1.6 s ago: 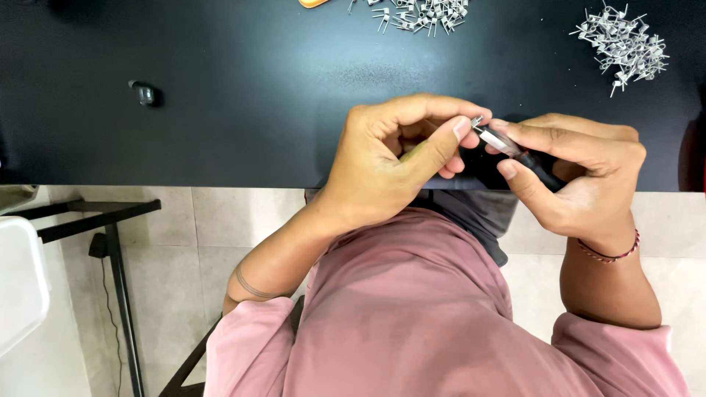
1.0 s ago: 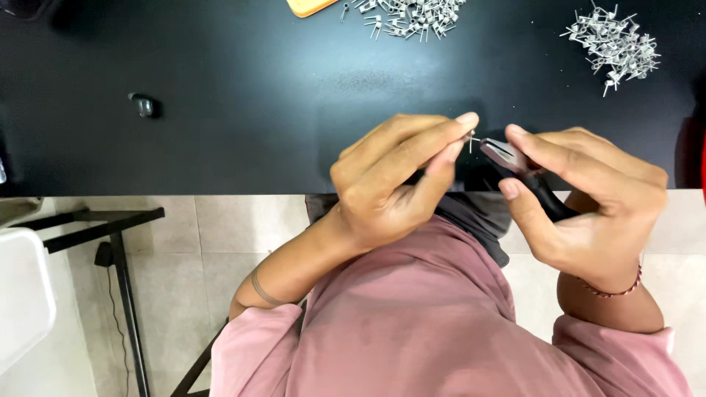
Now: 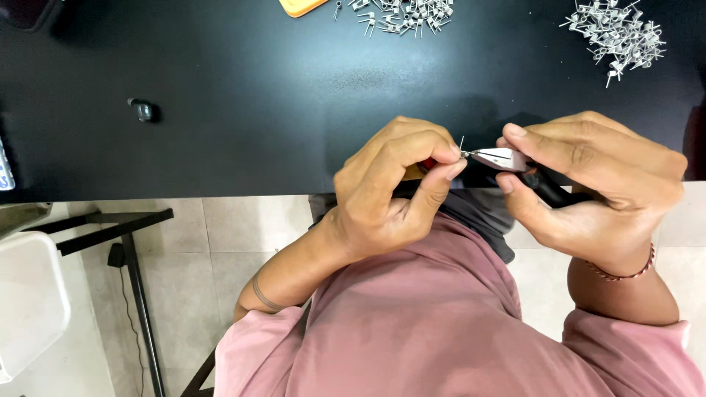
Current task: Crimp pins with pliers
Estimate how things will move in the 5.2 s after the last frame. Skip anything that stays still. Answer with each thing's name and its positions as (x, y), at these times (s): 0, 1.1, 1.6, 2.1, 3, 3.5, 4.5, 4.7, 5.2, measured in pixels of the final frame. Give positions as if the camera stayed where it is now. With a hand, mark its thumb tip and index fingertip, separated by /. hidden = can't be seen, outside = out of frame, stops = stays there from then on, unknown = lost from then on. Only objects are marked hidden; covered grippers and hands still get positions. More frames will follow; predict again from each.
black-handled pliers: (532, 171) (515, 171) (509, 156) (497, 121) (493, 180) (499, 183) (493, 179) (496, 177) (647, 98)
yellow-handled awl with orange collar: (419, 169) (397, 153) (388, 159) (392, 158) (375, 156) (377, 154) (388, 151) (381, 145) (384, 118)
small metal spring pin: (463, 152) (448, 151) (452, 134) (456, 130) (444, 151) (444, 142) (456, 142) (452, 125) hidden
left hand: (453, 155)/(449, 152) (436, 151)/(444, 146) (440, 138)/(448, 130) (446, 135)/(453, 130) (433, 148)/(436, 141) (432, 139)/(437, 131) (442, 138)/(452, 132) (437, 125)/(444, 114) (381, 110)/(376, 55)
right hand: (498, 157)/(511, 133) (483, 165)/(497, 139) (477, 154)/(481, 126) (458, 133)/(478, 116) (478, 160)/(493, 145) (493, 162)/(501, 147) (485, 160)/(495, 146) (481, 161)/(497, 139) (625, 111)/(641, 78)

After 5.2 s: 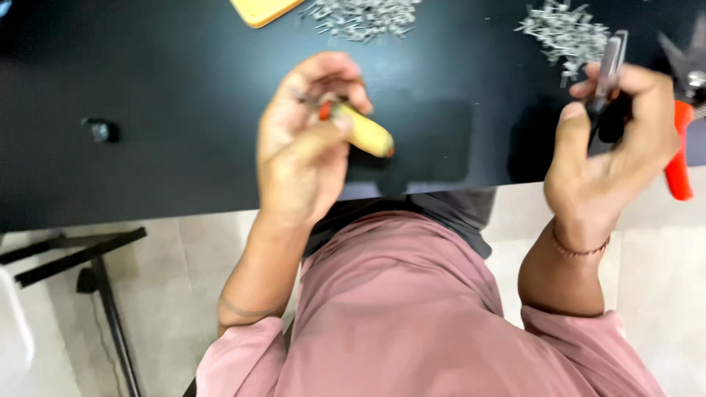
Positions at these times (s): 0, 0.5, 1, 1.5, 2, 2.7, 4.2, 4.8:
black-handled pliers: (600, 97) (592, 83) (598, 134) (539, 145) (472, 147) (474, 140) (482, 148) (484, 151)
yellow-handled awl with orange collar: (353, 127) (356, 133) (359, 137) (363, 143) (366, 149) hidden (391, 164) (395, 166)
small metal spring pin: hidden hidden (538, 131) (481, 121) (413, 109) (419, 90) (427, 117) (429, 123)
left hand: (349, 119)/(340, 64) (364, 125)/(363, 71) (468, 167)/(486, 144) (463, 160)/(483, 142) (403, 129)/(410, 104) (402, 102)/(410, 88) (400, 133)/(425, 116) (401, 139)/(427, 124)
right hand: (582, 109)/(593, 78) (560, 74)/(570, 80) (544, 130)/(541, 131) (492, 145)/(485, 150) (449, 146)/(452, 111) (453, 141)/(453, 110) (457, 148)/(455, 120) (458, 149)/(456, 124)

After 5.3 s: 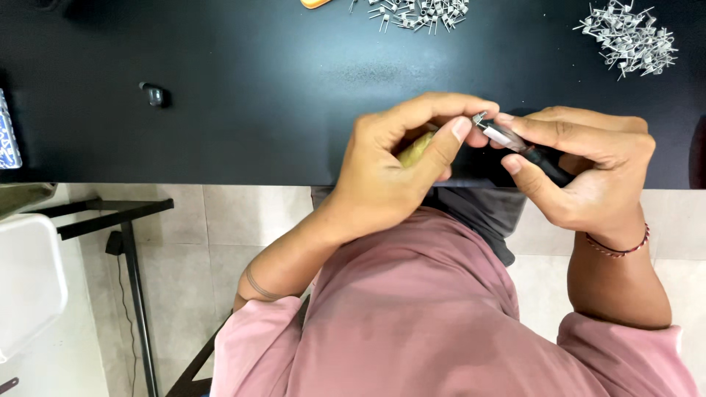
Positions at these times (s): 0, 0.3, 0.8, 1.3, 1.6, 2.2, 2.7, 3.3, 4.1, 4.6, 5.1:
black-handled pliers: (527, 151) (526, 153) (522, 160) (553, 181) (550, 177) (552, 186) (542, 170) (530, 163) (532, 125) (512, 181) (512, 181)
yellow-handled awl with orange collar: (417, 149) (415, 150) hidden hidden hidden (440, 212) (410, 154) (415, 160) (405, 147) stops
small metal spring pin: (479, 118) (476, 122) (476, 120) (485, 145) (489, 153) (485, 179) (471, 142) (477, 142) (490, 140) (460, 138) (464, 135)
left hand: (463, 126)/(489, 110) (463, 125)/(484, 116) (458, 112)/(470, 107) (470, 147)/(471, 136) (479, 153)/(479, 142) (473, 179)/(478, 174) (459, 142)/(463, 137) (466, 142)/(473, 137) (474, 139)/(481, 127) (443, 132)/(448, 127) (449, 136)/(451, 127)
right hand: (501, 150)/(502, 122) (500, 153)/(500, 125) (494, 163)/(501, 130) (521, 172)/(542, 138) (518, 164)/(541, 136) (512, 181)/(523, 152) (509, 166)/(525, 134) (501, 164)/(502, 136) (495, 142)/(508, 121) (493, 174)/(509, 142) (498, 162)/(515, 144)

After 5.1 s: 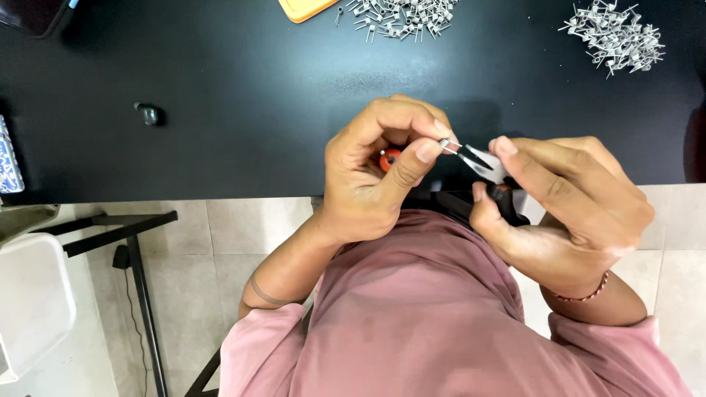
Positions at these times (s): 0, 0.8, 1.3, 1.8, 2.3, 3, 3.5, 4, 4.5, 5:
black-handled pliers: (501, 185) (502, 186) (508, 191) (501, 187) (520, 186) (491, 177) (495, 184) (496, 190) (496, 183) (606, 130)
yellow-handled awl with orange collar: (390, 161) (402, 158) (404, 154) (409, 152) (388, 149) (403, 152) (411, 150) (410, 151) (392, 150) (373, 128)
small metal spring pin: (447, 144) (459, 145) (461, 145) (468, 146) (448, 146) (465, 139) (468, 138) (469, 139) (458, 130) hidden
left hand: (431, 146)/(433, 137) (443, 142)/(448, 136) (447, 142)/(451, 136) (452, 144)/(459, 136) (437, 137)/(449, 138) (446, 134)/(456, 132) (452, 132)/(456, 130) (454, 134)/(459, 131) (442, 127)/(449, 117) (376, 107)/(379, 67)
right hand: (487, 166)/(501, 149) (488, 167)/(507, 154) (496, 177)/(513, 158) (497, 169)/(509, 154) (505, 176)/(532, 149) (479, 164)/(496, 143) (481, 170)/(499, 148) (481, 177)/(508, 156) (480, 173)/(505, 145) (583, 136)/(613, 110)

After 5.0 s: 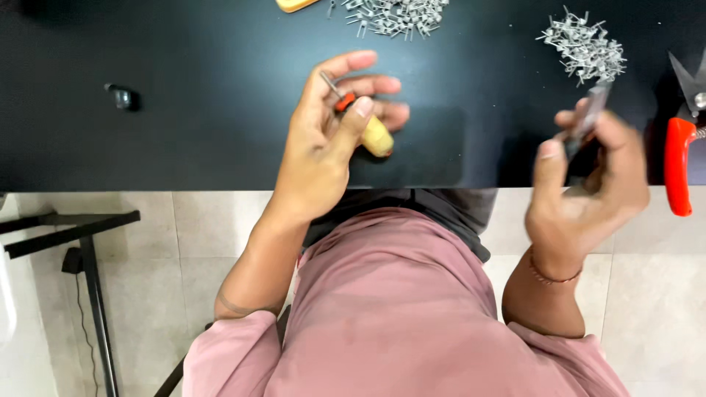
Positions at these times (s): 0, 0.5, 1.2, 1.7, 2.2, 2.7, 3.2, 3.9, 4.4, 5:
black-handled pliers: (578, 132) (629, 99) (602, 129) (578, 146) (510, 142) (488, 151) (488, 146) (487, 145) (492, 153) (490, 153)
yellow-handled awl with orange collar: (363, 121) (366, 132) (407, 151) (401, 144) (394, 136) (391, 148) (389, 141) (387, 133) (405, 161) (406, 162)
small metal spring pin: hidden hidden hidden (508, 139) (443, 97) (443, 110) (442, 90) (438, 102) (446, 118) (446, 119)
left hand: (367, 100)/(370, 62) (399, 125)/(402, 96) (438, 145)/(453, 96) (483, 161)/(494, 144) (433, 119)/(443, 90) (434, 133)/(439, 98) (428, 98)/(437, 85) (424, 120)/(429, 98) (419, 130)/(447, 117) (422, 135)/(444, 119)
right hand: (557, 138)/(584, 114) (618, 98)/(626, 121) (570, 108)/(563, 111) (498, 146)/(526, 144) (475, 159)/(499, 114) (460, 150)/(470, 117) (468, 147)/(472, 116) (465, 147)/(468, 120) (467, 152)/(468, 127) (464, 153)/(467, 126)

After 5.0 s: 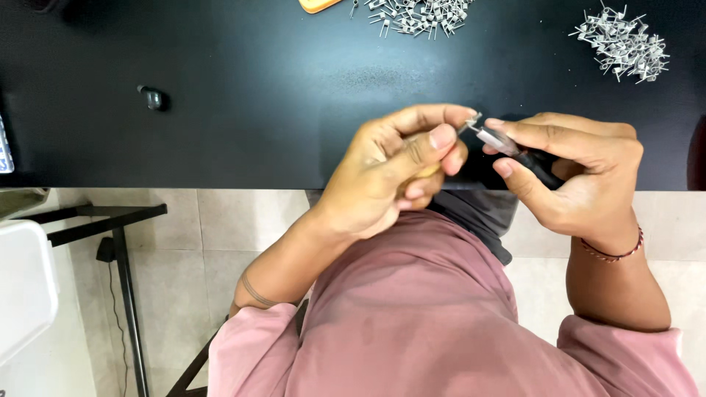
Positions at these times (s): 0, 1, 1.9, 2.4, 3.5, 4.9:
black-handled pliers: (520, 156) (516, 157) (538, 190) (538, 184) (527, 179) (517, 132)
yellow-handled awl with orange collar: (430, 164) (413, 153) hidden hidden hidden (403, 166)
small metal spring pin: (473, 120) (469, 128) (473, 162) (466, 161) (459, 151) (467, 138)
left hand: (448, 137)/(471, 120) (458, 132)/(473, 122) (458, 165)/(461, 152) (454, 163)/(456, 150) (444, 157)/(445, 152) (458, 140)/(463, 133)
right hand: (492, 155)/(495, 127) (487, 158)/(490, 131) (504, 177)/(527, 150) (502, 170)/(527, 142) (492, 182)/(498, 145) (471, 136)/(491, 125)

